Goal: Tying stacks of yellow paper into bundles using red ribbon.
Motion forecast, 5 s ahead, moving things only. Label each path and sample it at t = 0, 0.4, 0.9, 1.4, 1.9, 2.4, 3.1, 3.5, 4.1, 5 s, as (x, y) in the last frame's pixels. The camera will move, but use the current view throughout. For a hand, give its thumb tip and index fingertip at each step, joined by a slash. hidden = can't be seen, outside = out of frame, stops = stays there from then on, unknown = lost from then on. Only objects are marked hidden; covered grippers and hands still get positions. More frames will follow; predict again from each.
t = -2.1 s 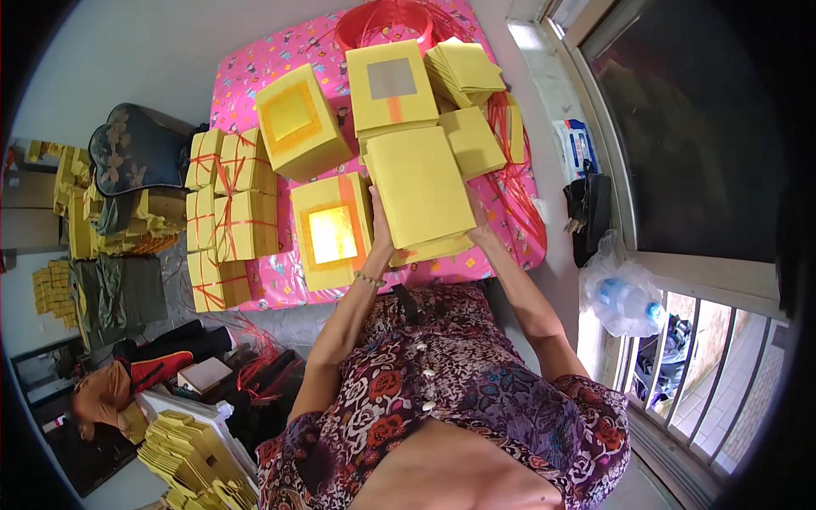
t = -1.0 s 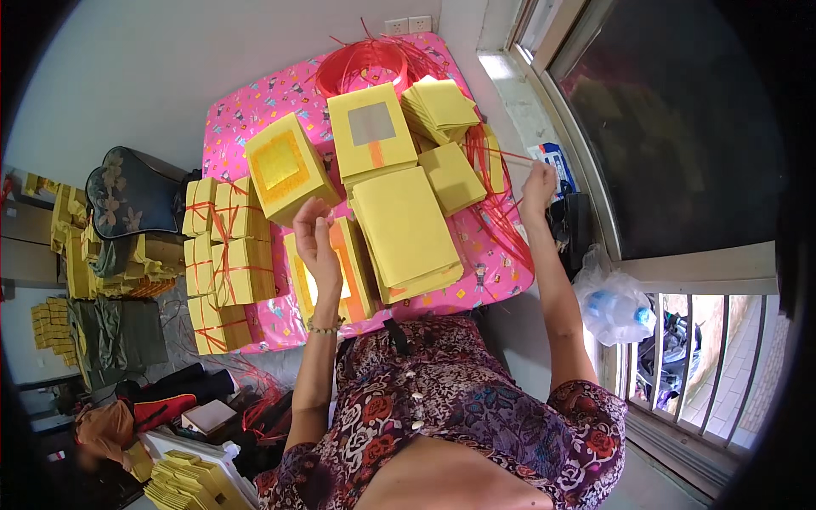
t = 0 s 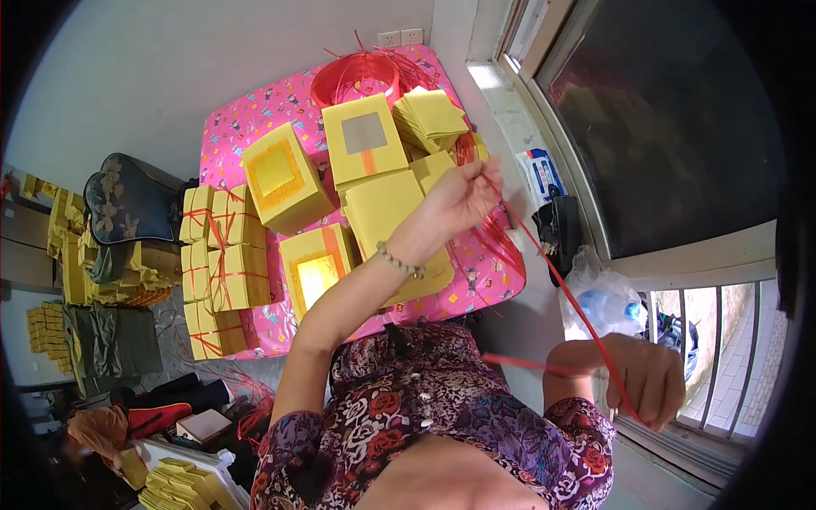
stack of folded yellow paper: (388, 209) (388, 209) (388, 209) (388, 209) (388, 209) (398, 232) (392, 235) (387, 256) (370, 239) (360, 218)
red ribbon strand: (570, 296) (515, 181) (525, 200) (439, 167) (406, 222) (413, 225) (409, 234) (414, 270) (319, 211) (370, 159)
left hand: (479, 156)/(495, 157) (474, 114)/(497, 119) (544, 253)/(555, 269) (286, 160)/(322, 137) (322, 243)/(336, 234) (370, 241)/(376, 256) (371, 245)/(381, 253) (376, 248)/(382, 246) (338, 207)/(349, 197) (373, 194)/(376, 190)
right hand: (658, 431)/(651, 423) (525, 235)/(517, 234) (554, 297)/(534, 229) (557, 173)/(527, 169) (475, 193)/(462, 198) (441, 218)/(444, 227) (437, 222)/(432, 227) (443, 218)/(435, 223) (437, 166)/(428, 175) (400, 165)/(397, 165)

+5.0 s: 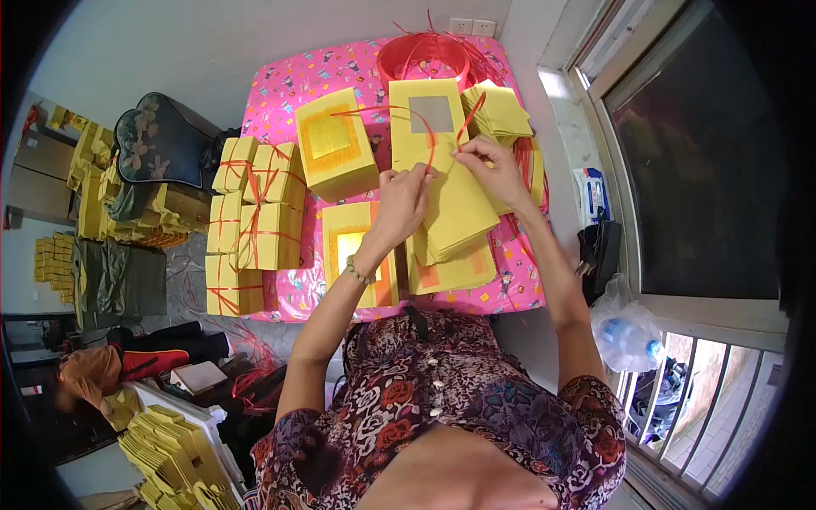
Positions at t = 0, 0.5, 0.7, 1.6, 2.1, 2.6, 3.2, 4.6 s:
red ribbon strand: (431, 143) (459, 173) (456, 159) (458, 187) (453, 186) (455, 199) (443, 199) (439, 212)
left hand: (427, 178)/(430, 175) (456, 181)/(450, 180) (450, 168)/(452, 176) (435, 198)/(442, 194) (429, 197)/(435, 194) (427, 196)/(434, 195) (426, 182)/(428, 184) (397, 179)/(408, 180)
right hand: (460, 155)/(456, 154) (450, 172)/(446, 167) (482, 151)/(475, 151) (474, 176)/(475, 182) (483, 172)/(483, 178) (507, 229)/(504, 232) (462, 253)/(460, 255) (501, 232)/(500, 218)

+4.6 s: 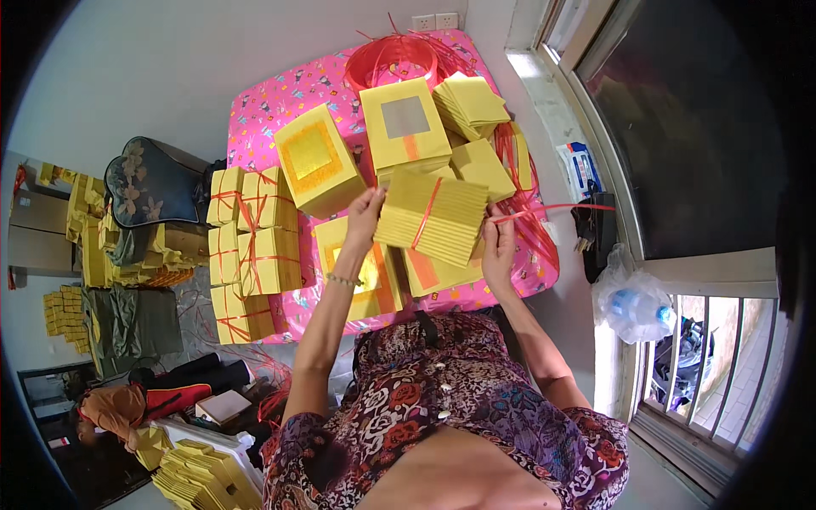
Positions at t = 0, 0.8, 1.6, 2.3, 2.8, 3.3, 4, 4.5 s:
stack of folded yellow paper: (431, 217) (441, 216) (438, 219) (456, 202) stops
red ribbon strand: (427, 213) (437, 217) (434, 222) (458, 201) (482, 184) (452, 186) (458, 198) (461, 197)
left hand: (381, 188)/(393, 186) (396, 182)/(408, 180) (395, 181)/(410, 181) (395, 179)/(408, 178) (464, 191)/(469, 185) (476, 201)/(474, 199) (467, 198)/(465, 206) (457, 200)/(476, 188)
right hand: (491, 223)/(488, 209) (496, 198)/(490, 196) (494, 196)/(486, 198) (501, 186)/(498, 189) (504, 191)/(504, 190) (476, 193)/(471, 182) (467, 206)/(477, 202) (479, 182)/(467, 172)

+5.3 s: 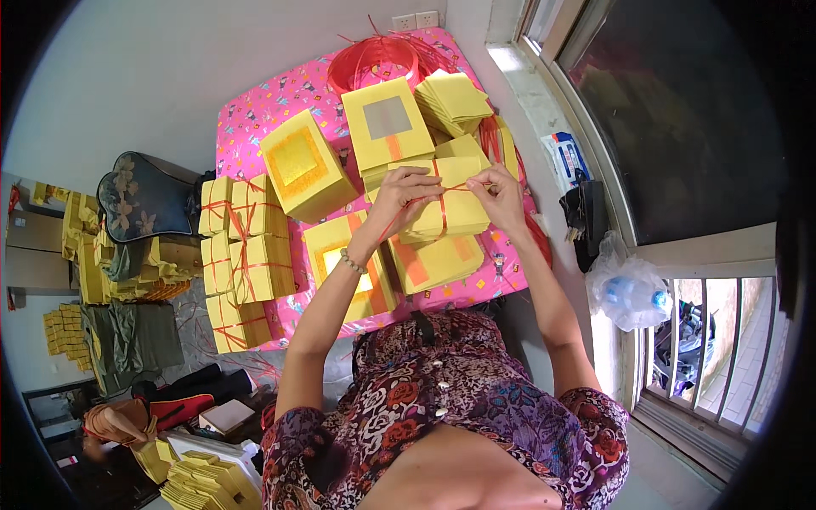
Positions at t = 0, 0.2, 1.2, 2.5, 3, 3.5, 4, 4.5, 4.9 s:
left hand: (434, 200)/(442, 187) (440, 193)/(450, 183) (445, 182)/(455, 184) (461, 179)/(452, 190) (455, 180)/(454, 185) (450, 191)/(454, 187) (450, 185)/(453, 177) (435, 198)/(435, 192) (427, 203)/(428, 196)
right hand: (468, 183)/(471, 183) (470, 184)/(473, 183) (473, 187)/(477, 186) (469, 177)/(470, 173) (462, 203)/(470, 199) (464, 195)/(466, 189) (463, 183)/(455, 177) (473, 188)/(479, 186) (477, 188)/(479, 183)

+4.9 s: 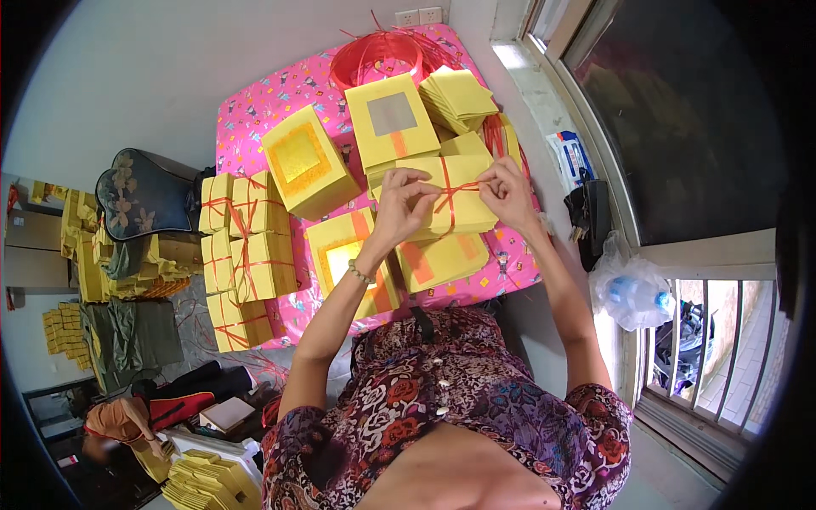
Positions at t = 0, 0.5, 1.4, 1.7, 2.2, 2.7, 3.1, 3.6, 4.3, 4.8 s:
stack of folded yellow paper: (447, 198) (447, 205) (430, 217) (429, 223) (425, 225) (426, 226) (427, 229) (425, 225) (417, 209) (329, 211)
red ribbon strand: (450, 190) (453, 215) (428, 219) (425, 223) (421, 226) (422, 227) (421, 230) (421, 226) (415, 210) (346, 227)
left hand: (432, 200)/(433, 193) (422, 212)/(394, 186) (399, 206)/(374, 184) (402, 210)/(371, 181) (411, 225)/(374, 192) (414, 224)/(375, 193) (409, 226)/(378, 200) (416, 243)/(378, 204) (374, 220)/(368, 201) (327, 256)/(280, 222)
right hand: (482, 186)/(485, 181) (474, 213)/(487, 179) unknown

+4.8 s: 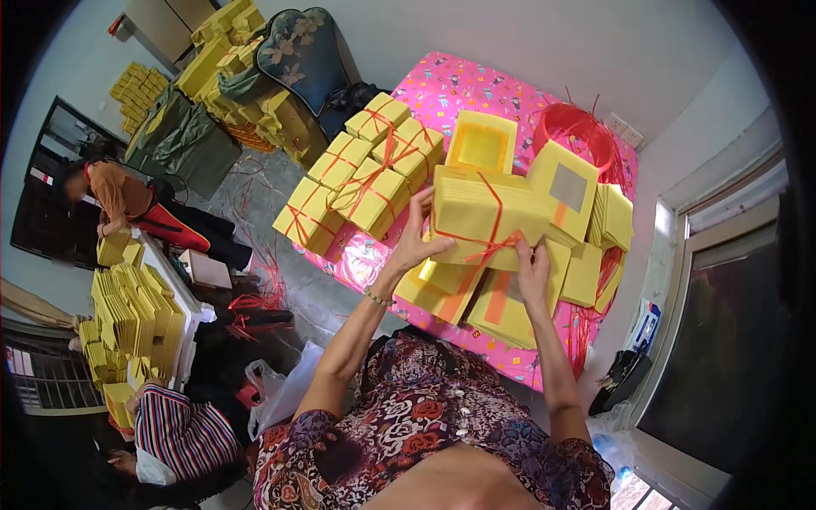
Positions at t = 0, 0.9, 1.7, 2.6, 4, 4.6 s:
stack of folded yellow paper: (488, 217) (376, 100) stops
red ribbon strand: (491, 240) (377, 89) stops
yellow paper sheets with gold foil: (442, 279) (442, 279) (442, 279) (458, 267) (465, 261) (469, 245)
left hand: (455, 245)/(435, 186) (353, 106)/(366, 115) (432, 281)/(437, 265) (432, 312)/(430, 306) (443, 300)/(446, 285) (466, 293)/(479, 261)
right hand: (518, 242)/(520, 236) (508, 287)/(508, 276) (460, 331)/(466, 312) (457, 320)/(461, 317) (469, 302)/(478, 303) (497, 235)/(502, 234)

